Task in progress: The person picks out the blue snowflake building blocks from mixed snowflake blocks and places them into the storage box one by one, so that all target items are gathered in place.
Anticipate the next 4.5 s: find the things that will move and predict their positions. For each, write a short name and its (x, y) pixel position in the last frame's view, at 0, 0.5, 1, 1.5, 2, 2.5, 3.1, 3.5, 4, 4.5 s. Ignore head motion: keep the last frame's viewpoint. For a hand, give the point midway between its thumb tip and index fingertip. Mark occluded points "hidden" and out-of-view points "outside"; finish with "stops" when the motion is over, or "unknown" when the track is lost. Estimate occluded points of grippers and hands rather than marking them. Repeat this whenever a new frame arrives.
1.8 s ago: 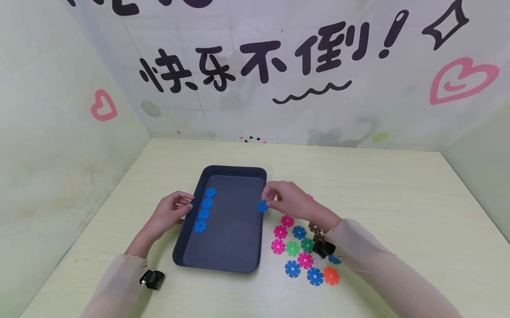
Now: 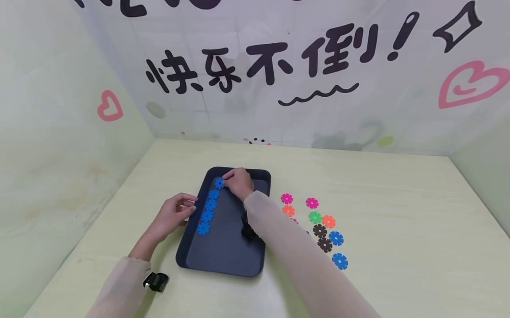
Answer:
blue snowflake block: (304, 236) (304, 236) (304, 236) (304, 236) (304, 236) (304, 236) (303, 237) (303, 238) (301, 237) (267, 227)
right hand: (222, 181) (221, 181) (221, 173) (242, 180) (281, 209) (305, 233) (305, 240) (307, 240) (307, 238) (271, 227)

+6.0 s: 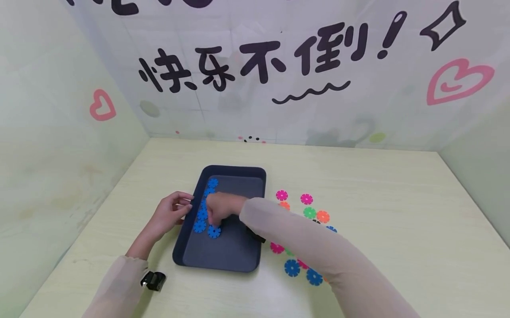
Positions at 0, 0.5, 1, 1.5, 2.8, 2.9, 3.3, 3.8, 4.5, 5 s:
blue snowflake block: (292, 268) (292, 268) (292, 268) (292, 268) (291, 267) (292, 267) (289, 271) (256, 244) (209, 216) (217, 212)
right hand: (213, 226) (216, 224) (227, 216) (265, 228) (290, 273) (290, 274) (285, 276) (252, 246) (206, 212) (215, 208)

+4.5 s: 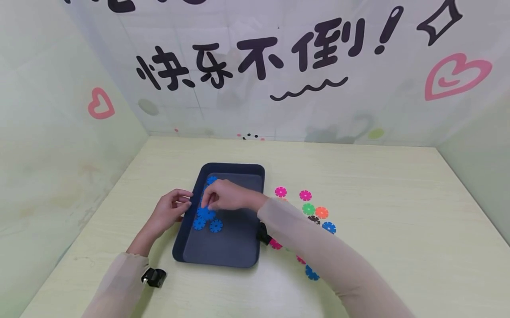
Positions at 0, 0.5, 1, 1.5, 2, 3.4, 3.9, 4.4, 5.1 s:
blue snowflake block: (208, 213) (216, 209) (220, 211) stops
right hand: (205, 209) (214, 205) (218, 207) (216, 203) (237, 198) (331, 230) (332, 231) (334, 229) (326, 224)

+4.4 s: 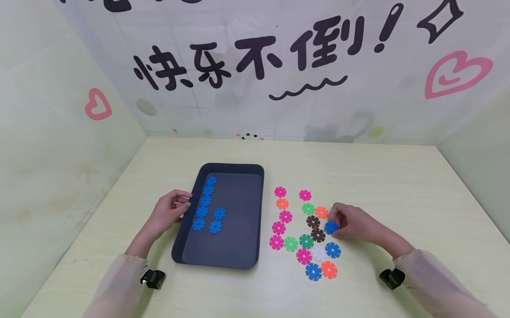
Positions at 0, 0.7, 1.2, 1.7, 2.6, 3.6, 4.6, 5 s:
blue snowflake block: (331, 228) (323, 221) (279, 208) (231, 189) (215, 190) (221, 201) stops
right hand: (334, 230) (326, 224) (280, 209) (229, 187) (216, 186) (221, 195) (237, 187) (270, 201)

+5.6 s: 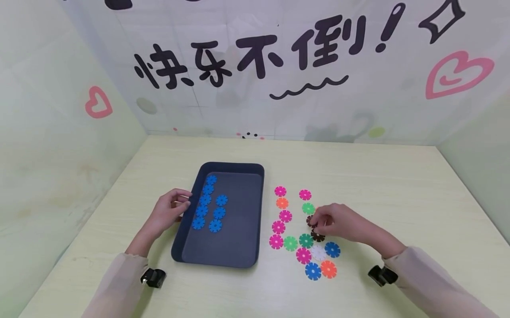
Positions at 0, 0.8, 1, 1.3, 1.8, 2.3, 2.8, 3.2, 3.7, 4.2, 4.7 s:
blue snowflake block: (332, 249) (333, 248) (333, 248) (334, 249) (332, 245) (302, 232) (261, 214) (233, 195) (210, 179) (222, 183) (224, 189)
right hand: (315, 231) (332, 253) (333, 253) (334, 253) (333, 249) (304, 235) (261, 214) (232, 192) (211, 175) (224, 179) (226, 184)

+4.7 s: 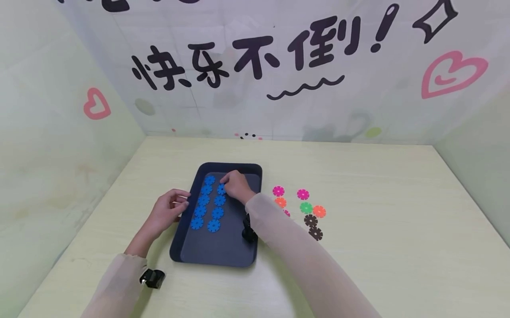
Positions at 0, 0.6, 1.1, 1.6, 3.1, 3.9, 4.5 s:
blue snowflake block: (310, 269) (310, 269) (310, 269) (310, 269) (312, 270) (276, 242) (218, 184)
right hand: (223, 184) (217, 174) (240, 198) (291, 256) (310, 282) (272, 244) (215, 179)

